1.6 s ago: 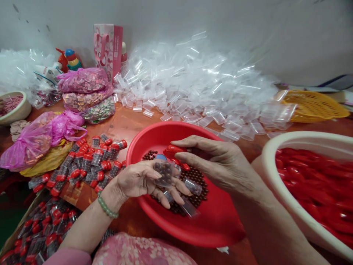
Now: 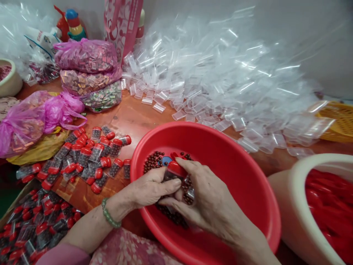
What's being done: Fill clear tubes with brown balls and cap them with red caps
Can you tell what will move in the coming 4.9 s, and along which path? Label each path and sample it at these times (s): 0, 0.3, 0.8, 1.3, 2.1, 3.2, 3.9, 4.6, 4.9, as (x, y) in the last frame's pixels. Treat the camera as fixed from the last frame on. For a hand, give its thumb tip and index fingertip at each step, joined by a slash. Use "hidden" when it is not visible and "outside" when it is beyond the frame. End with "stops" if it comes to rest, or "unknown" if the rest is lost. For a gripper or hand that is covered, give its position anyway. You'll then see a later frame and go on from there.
clear plastic tube: (172, 178) (171, 178) (165, 181) (174, 185) (173, 180) hidden (169, 181) (174, 186) (169, 179)
left hand: (189, 182)/(180, 196) (188, 184)/(180, 196) (172, 156)/(181, 185) (168, 161)/(177, 175) (175, 156)/(181, 175) (167, 153)/(178, 164) (170, 177)/(185, 156) (194, 192)/(194, 171) (182, 178)/(178, 154)
right hand: (165, 193)/(173, 162) (169, 186)/(173, 160) (165, 184)/(169, 161) (165, 185)/(168, 164) (165, 180)/(171, 165) unknown

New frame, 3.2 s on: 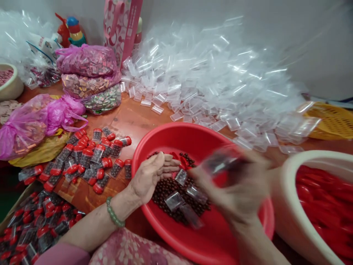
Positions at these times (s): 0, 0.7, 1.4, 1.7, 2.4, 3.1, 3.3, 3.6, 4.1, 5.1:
clear plastic tube: hidden (167, 182) (162, 185) (161, 179) (169, 186) (154, 186) (149, 188) (150, 204) (106, 133) (112, 123)
red cap: hidden (171, 167) (167, 175) (164, 166) (168, 174) (156, 175) (149, 176) (147, 192) (112, 136) (116, 127)
left hand: (167, 153)/(177, 163) (171, 174)/(183, 155) (193, 188)/(192, 168) (182, 176)/(177, 154) (193, 184)/(190, 175) (172, 160)/(176, 172) (158, 167)/(162, 169) (162, 173)/(171, 180) (116, 135)/(113, 132) (139, 176)/(142, 160)

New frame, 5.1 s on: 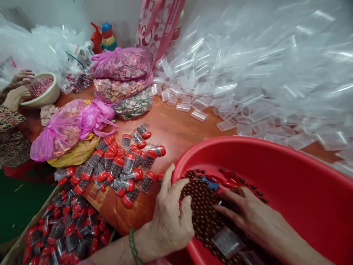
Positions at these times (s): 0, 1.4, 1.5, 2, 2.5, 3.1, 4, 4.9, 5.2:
clear plastic tube: hidden (287, 250) (289, 244) (291, 248) (274, 226) (278, 242) (239, 238) outside outside
red cap: hidden hidden hidden hidden hidden (230, 168) (273, 251) outside outside
left hand: (187, 198)/(191, 178) (263, 249)/(270, 239) (268, 245)/(277, 237) (266, 247)/(262, 243) (264, 228)/(260, 225) (281, 262)/(287, 259) (276, 254)/(240, 226) outside unknown

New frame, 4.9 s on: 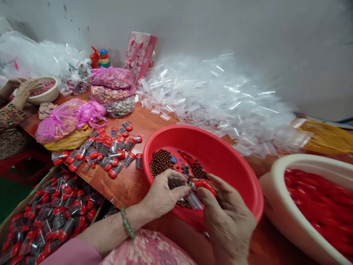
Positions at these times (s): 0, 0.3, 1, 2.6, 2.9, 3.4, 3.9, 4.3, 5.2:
clear plastic tube: (177, 182) (184, 187) (189, 189) (189, 173) (189, 172) (209, 192) (174, 176) (131, 140) (129, 141)
red cap: (205, 187) (204, 176) (196, 180) (190, 161) (190, 160) (201, 168) (179, 159) (157, 151) (136, 144)
left hand: (197, 190)/(185, 182) (209, 200)/(197, 193) (202, 201)/(208, 193) (215, 184)/(200, 188) (211, 175)/(201, 187) (212, 173)/(224, 190) (176, 156)/(183, 182) (135, 143)/(127, 139) (169, 163)/(172, 163)
right hand: (196, 186)/(204, 177) (197, 180)/(203, 174) (196, 185)/(197, 179) (186, 184)/(191, 163) (186, 183)/(192, 161) unknown

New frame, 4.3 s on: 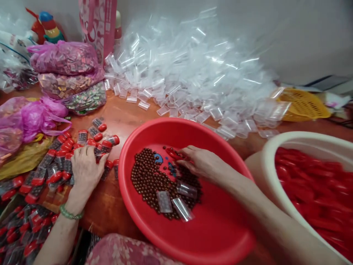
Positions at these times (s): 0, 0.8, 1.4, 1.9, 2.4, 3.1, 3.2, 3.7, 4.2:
red cap: (129, 175) (106, 156) stops
clear plastic tube: (164, 202) (162, 201) (155, 171) (151, 153) (155, 163) (165, 192) (170, 196) (164, 198) (158, 195)
left hand: (106, 153)/(96, 149) (147, 183)/(150, 183) (146, 183)/(150, 184) (145, 184)/(149, 185) (147, 183)/(149, 184) (166, 204)/(159, 165) (172, 206)/(166, 167) (171, 206)/(177, 184) (165, 200)/(175, 188)
right hand: (179, 160)/(177, 157) (161, 203)/(161, 205) (165, 168)/(161, 168) (152, 152)/(152, 156) (150, 203)/(145, 204) (172, 217)/(150, 188) (177, 226)/(153, 194) (172, 217)/(163, 192) (164, 208)/(177, 201)

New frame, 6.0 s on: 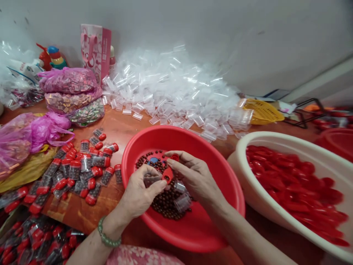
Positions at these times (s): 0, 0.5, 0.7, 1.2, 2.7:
red cap: (168, 174) (166, 178) (168, 176) (161, 171) (161, 174)
left hand: (170, 181)/(161, 179) (166, 180)/(159, 177) (168, 184)/(161, 179) (176, 187)/(169, 183) (177, 186)/(169, 186)
right hand: (167, 160)/(165, 156) (170, 181)/(154, 168) (168, 180)/(161, 165) (162, 175)/(156, 167) (156, 196)/(157, 162)

